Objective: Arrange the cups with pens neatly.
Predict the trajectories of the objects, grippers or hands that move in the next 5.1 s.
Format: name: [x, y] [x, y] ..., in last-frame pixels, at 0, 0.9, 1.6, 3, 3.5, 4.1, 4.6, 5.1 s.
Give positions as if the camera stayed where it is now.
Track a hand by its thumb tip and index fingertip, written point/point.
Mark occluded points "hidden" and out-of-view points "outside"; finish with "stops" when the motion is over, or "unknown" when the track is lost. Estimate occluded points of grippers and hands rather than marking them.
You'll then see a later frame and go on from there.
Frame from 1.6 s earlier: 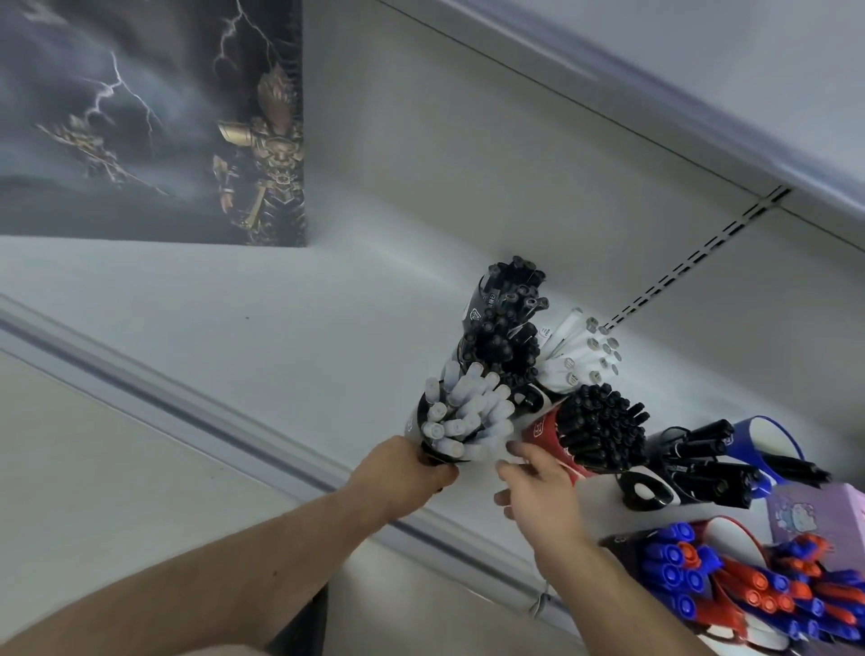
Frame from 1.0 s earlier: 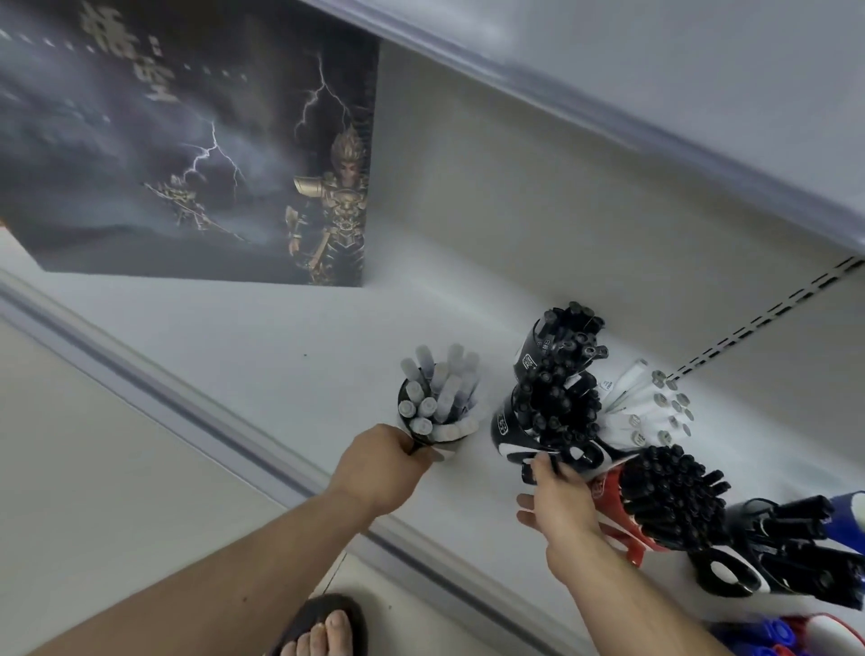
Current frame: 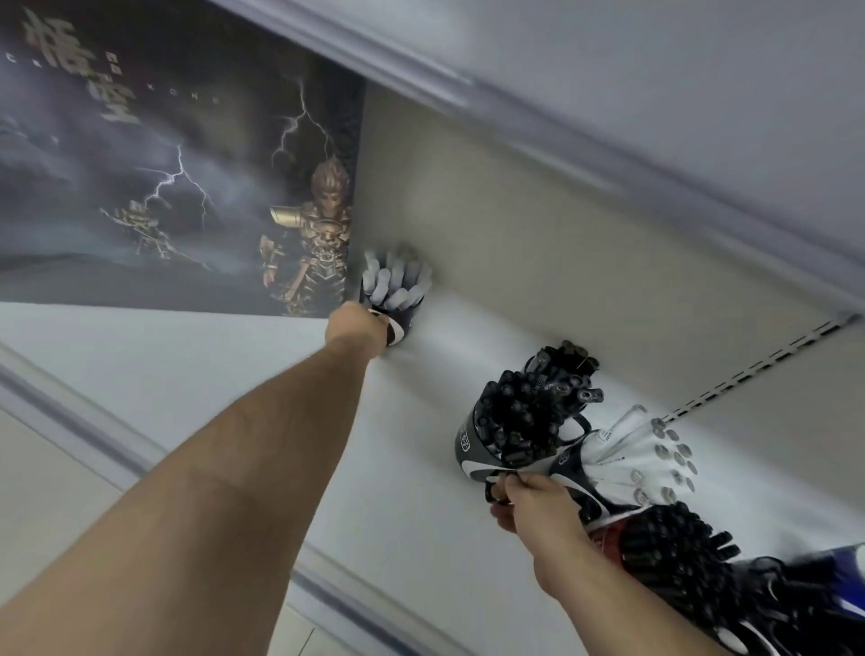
black cup of black pens: [507, 430] [446, 335] [441, 322] stops
black cup of dark gray pens: [561, 379] [561, 379] [547, 385] [499, 354] stops
black cup of white pens: [624, 468] [624, 468] [624, 468] [624, 468] [624, 468] [624, 468] [615, 455] [568, 388]
red cup of black pens: [662, 557] [662, 557] [662, 557] [662, 557] [662, 557] [662, 557] [665, 559] [643, 523]
left hand: [374, 322]/[361, 317] [375, 362]/[360, 342] [407, 398]/[397, 372] [422, 439]/[426, 426] [548, 539]/[559, 527] [572, 534]/[563, 545] [575, 479]/[581, 492] [545, 416]/[545, 430]
right hand: [507, 483]/[494, 492] [443, 384]/[433, 374] [499, 424]/[512, 393] [480, 383]/[475, 389] [616, 565]/[603, 550] [623, 620]/[605, 614] [649, 642]/[614, 614] [630, 605]/[598, 579]

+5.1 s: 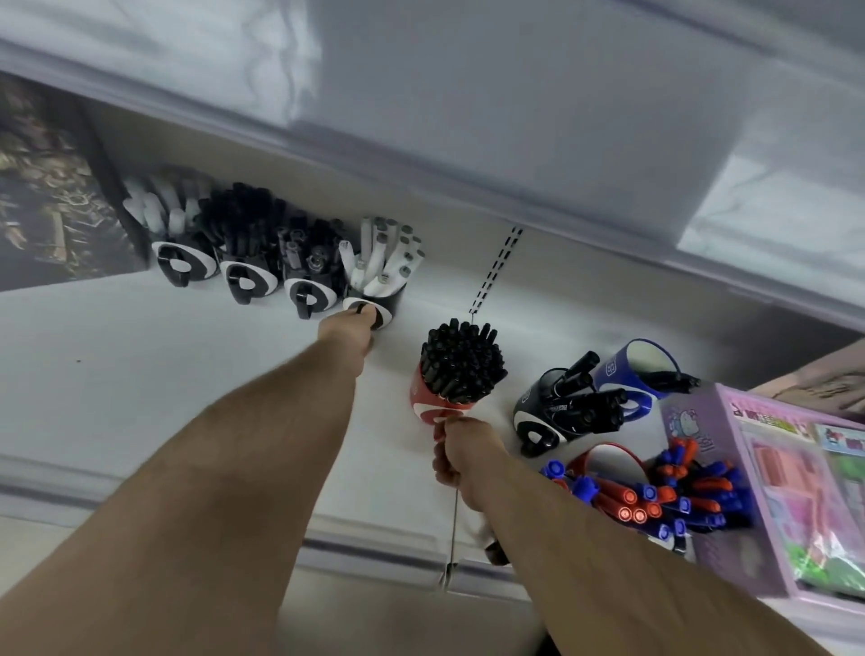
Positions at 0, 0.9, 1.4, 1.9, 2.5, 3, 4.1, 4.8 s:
red cup of black pens: [456, 372] [460, 335] [441, 291] stops
black cup of blue markers: [551, 495] [551, 495] [551, 495] [551, 495] [565, 534] [413, 423] [207, 338] [175, 311]
red cup of red and blue markers: [615, 487] [615, 487] [615, 487] [615, 487] [626, 504] [569, 494] [313, 359] [264, 341]
left hand: [371, 310]/[369, 321] [379, 368]/[366, 361] [392, 384]/[393, 373] [509, 480]/[497, 497] [510, 537]/[510, 566] [385, 452]/[402, 474] [190, 378]/[205, 392] [165, 345]/[179, 359]
right hand: [452, 437]/[429, 428] [457, 386]/[447, 384] [433, 340]/[433, 339] [564, 386]/[554, 380] [621, 553]/[614, 562] [574, 546]/[558, 556] [323, 405]/[299, 417] [263, 384]/[251, 385]

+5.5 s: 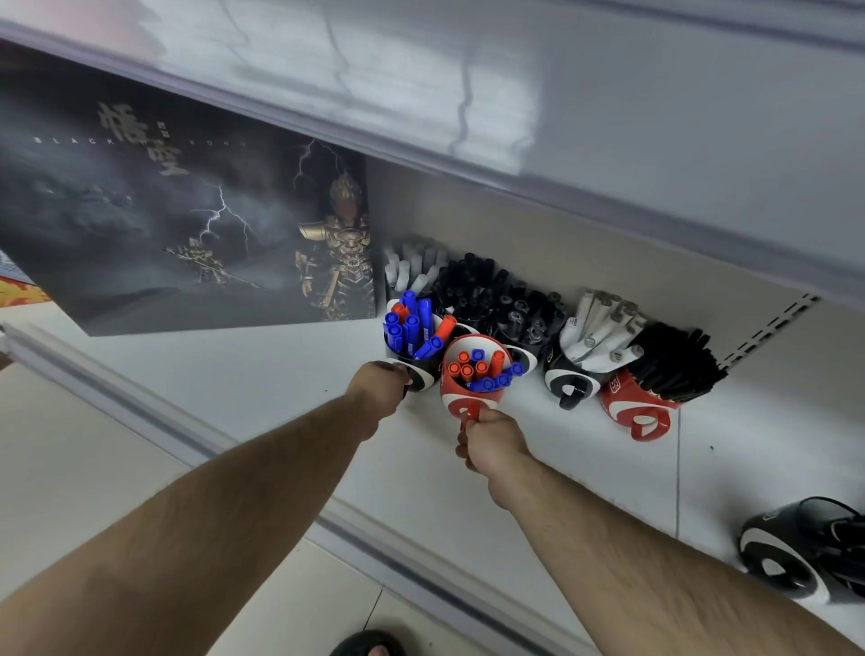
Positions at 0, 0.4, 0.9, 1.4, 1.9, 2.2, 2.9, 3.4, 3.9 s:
black cup of black markers: [806, 552] [806, 552] [806, 552] [806, 552] [847, 565] [794, 545] [560, 444] [551, 414] [548, 401]
black cup of blue and red pens: outside outside outside outside outside outside [659, 507] [629, 449] [622, 430]
left hand: [402, 376]/[404, 379] [406, 381]/[378, 389] [775, 547]/[782, 541] [788, 563]/[743, 529] [827, 591]/[838, 628] [771, 580]/[788, 601] [528, 484]/[543, 506] [530, 442]/[542, 452] [534, 428]/[535, 437]
right hand: [469, 419]/[458, 414] [474, 447]/[483, 421] [782, 605]/[773, 579] outside outside outside [672, 578]/[649, 589] [634, 506]/[611, 515] [623, 474]/[602, 477]

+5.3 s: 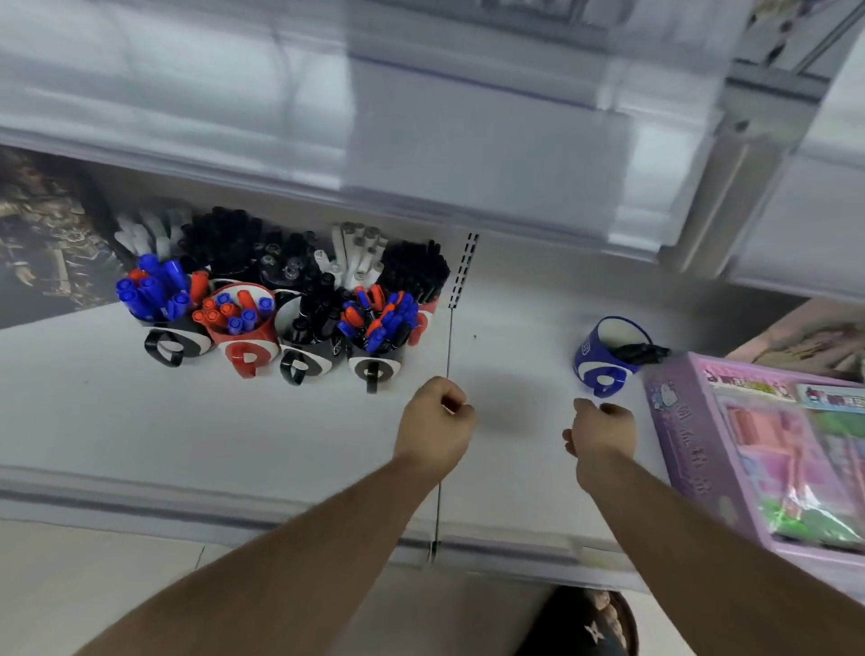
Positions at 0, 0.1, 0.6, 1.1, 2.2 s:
blue cup of black pens: [612, 356] [612, 356] [603, 360] [434, 397] [453, 353]
left hand: [462, 408]/[466, 402] [480, 416]/[484, 409] [457, 418]/[463, 411] [430, 457]/[434, 446] [413, 430]/[403, 400]
right hand: [578, 404]/[584, 409] [597, 385]/[606, 405] [605, 385]/[590, 385] [456, 446]/[437, 462] [470, 380]/[455, 389]

